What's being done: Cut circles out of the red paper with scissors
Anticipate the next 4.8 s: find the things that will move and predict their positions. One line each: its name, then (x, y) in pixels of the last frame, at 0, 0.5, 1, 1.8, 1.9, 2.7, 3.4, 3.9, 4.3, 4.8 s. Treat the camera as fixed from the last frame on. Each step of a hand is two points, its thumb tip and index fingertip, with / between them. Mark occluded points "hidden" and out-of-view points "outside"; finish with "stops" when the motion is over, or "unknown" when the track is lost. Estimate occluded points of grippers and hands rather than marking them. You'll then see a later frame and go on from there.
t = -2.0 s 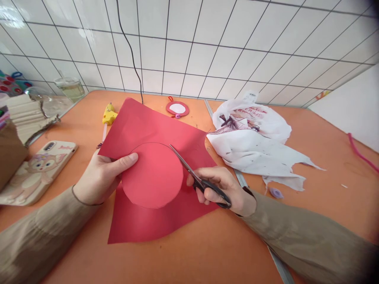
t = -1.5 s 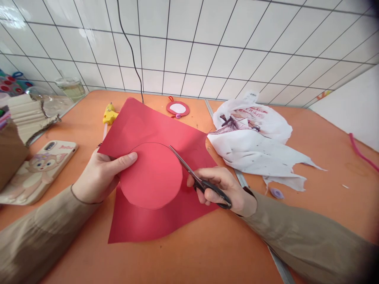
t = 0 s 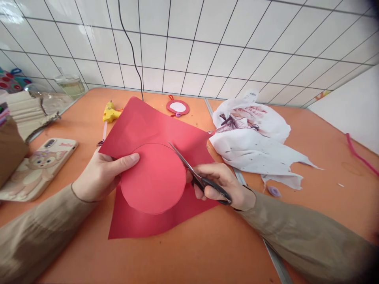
left hand: (142, 152)/(144, 142) (142, 152)/(144, 144) (142, 152)/(144, 145) (141, 153)/(144, 145) (141, 152)/(143, 145) (142, 154)/(145, 152) (142, 154)/(144, 154) stops

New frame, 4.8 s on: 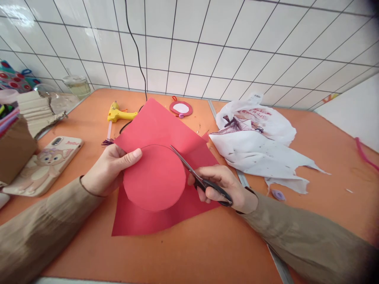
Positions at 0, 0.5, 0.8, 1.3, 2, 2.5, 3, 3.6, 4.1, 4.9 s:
black-handled scissors: (200, 181) (200, 179) (200, 179) (200, 180) (199, 180) (197, 179) (197, 178) (191, 179) (187, 185) (190, 180)
left hand: (146, 151)/(150, 155) (149, 153)/(150, 160) (149, 155)/(149, 164) (149, 156)/(149, 164) (150, 155)/(152, 158) (151, 155)/(156, 151) (148, 150)/(150, 143) (146, 151)/(149, 144) (147, 150)/(148, 153) (149, 153)/(153, 151)
right hand: (204, 193)/(191, 187) (205, 191)/(190, 184) (204, 193)/(191, 185) (205, 192)/(191, 185) (205, 191)/(189, 186) (204, 192)/(191, 187) (201, 193)/(185, 185) (197, 188)/(181, 185) (188, 188)/(182, 192) (190, 188)/(184, 188)

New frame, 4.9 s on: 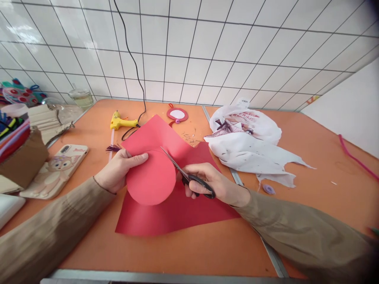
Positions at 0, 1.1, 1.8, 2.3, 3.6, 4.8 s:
black-handled scissors: (186, 177) (190, 173) (194, 173) stops
left hand: (150, 155)/(154, 154) (155, 159)/(157, 157) (154, 162)/(157, 163) (154, 162)/(155, 164) (154, 162)/(157, 161) (153, 162)/(155, 164)
right hand: (186, 182)/(182, 185) (196, 178)/(184, 181) (200, 182)/(187, 181) stops

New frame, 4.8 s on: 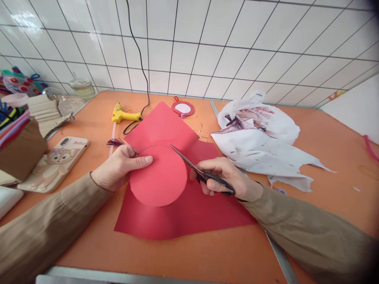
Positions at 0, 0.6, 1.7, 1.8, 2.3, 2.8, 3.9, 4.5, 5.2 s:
left hand: (155, 159)/(157, 161) (155, 159)/(157, 160) (155, 159)/(156, 163) (155, 159)/(155, 163) (154, 159)/(156, 161) (154, 157)/(156, 154) (150, 151)/(153, 155) (152, 154)/(151, 162) (152, 154)/(152, 160)

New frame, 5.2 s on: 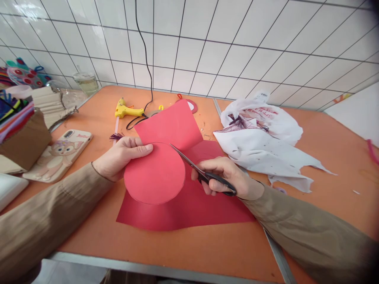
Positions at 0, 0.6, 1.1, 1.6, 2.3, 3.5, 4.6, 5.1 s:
black-handled scissors: (203, 174) (203, 175) (203, 175) (204, 176) (202, 176) (202, 173) (203, 166) (204, 166)
red paper sheet: (163, 174) (163, 173) (163, 174) (163, 174) (163, 177) (166, 175) (170, 157) (170, 157)
left hand: (156, 148)/(156, 154) (157, 148)/(158, 155) (156, 148)/(154, 155) (156, 149)/(154, 157) (157, 152)/(161, 157) (159, 150)/(167, 148) (157, 147)/(162, 145) (156, 145)/(160, 145)
right hand: (209, 184)/(195, 181) (210, 184)/(195, 182) (208, 183)/(196, 182) (209, 184)/(197, 183) (206, 188)/(194, 182) (207, 184)/(194, 180) (201, 171)/(195, 171) (207, 169)/(193, 170)

